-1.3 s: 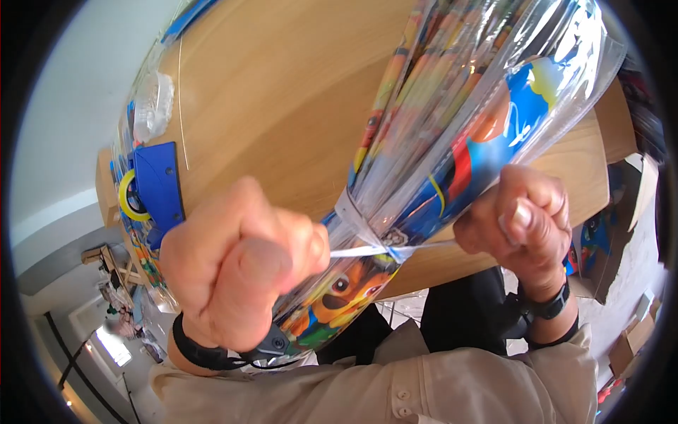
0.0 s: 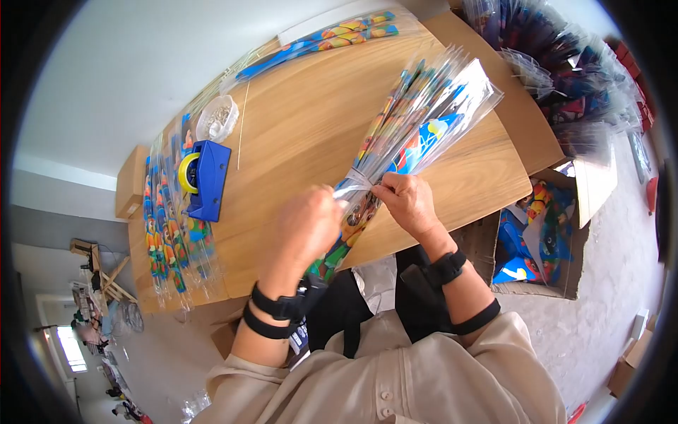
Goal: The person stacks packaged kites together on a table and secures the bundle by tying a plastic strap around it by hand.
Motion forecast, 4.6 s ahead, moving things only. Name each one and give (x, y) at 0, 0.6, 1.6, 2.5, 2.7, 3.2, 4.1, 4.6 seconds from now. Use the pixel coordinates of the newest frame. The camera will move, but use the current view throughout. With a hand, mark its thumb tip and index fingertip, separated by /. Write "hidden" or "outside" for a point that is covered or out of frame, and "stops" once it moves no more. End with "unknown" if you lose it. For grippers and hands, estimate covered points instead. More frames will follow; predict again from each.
bundle of packaged kites: (371, 175) (386, 175) (355, 164) (343, 168) (335, 164) (324, 163) (329, 167) (341, 173)
white plastic strap: (358, 183) (382, 191) (351, 177) (337, 181) (330, 175) (318, 171) (288, 140) (334, 147)
left hand: (341, 201)/(329, 187) (350, 155)/(356, 185) (308, 135)/(313, 156) (297, 148)/(298, 172) (295, 147)/(298, 170) (291, 154)/(291, 172) (292, 151)/(306, 155) (332, 179)/(333, 171)
right hand: (375, 189)/(385, 195) (386, 201)/(398, 204) (360, 130)/(367, 155) (358, 142)/(372, 166) (360, 143)/(374, 166) (344, 162)/(350, 177) (310, 182)/(323, 182) (330, 159)/(337, 173)

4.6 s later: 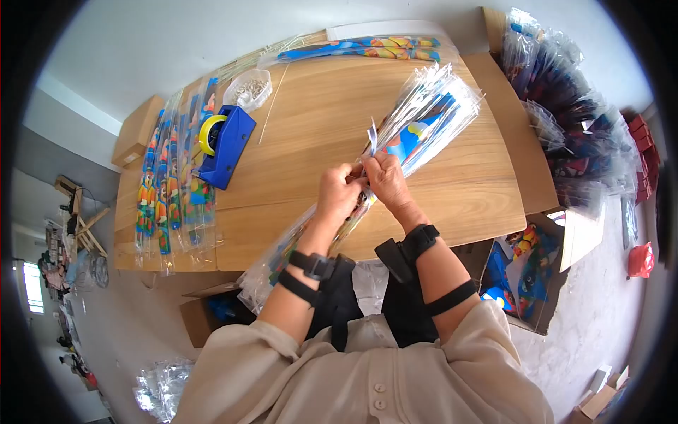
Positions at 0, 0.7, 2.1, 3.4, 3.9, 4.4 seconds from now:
white plastic strap: (371, 146) (366, 162) (363, 149) (347, 161) (347, 161) (354, 159)
left hand: (361, 175)/(363, 168) (362, 174)/(360, 176) (356, 174)/(339, 171) (363, 180)/(354, 183) stops
right hand: (365, 156)/(367, 171) (380, 125)/(370, 139) (357, 184)/(361, 180) (361, 173)/(363, 173) stops

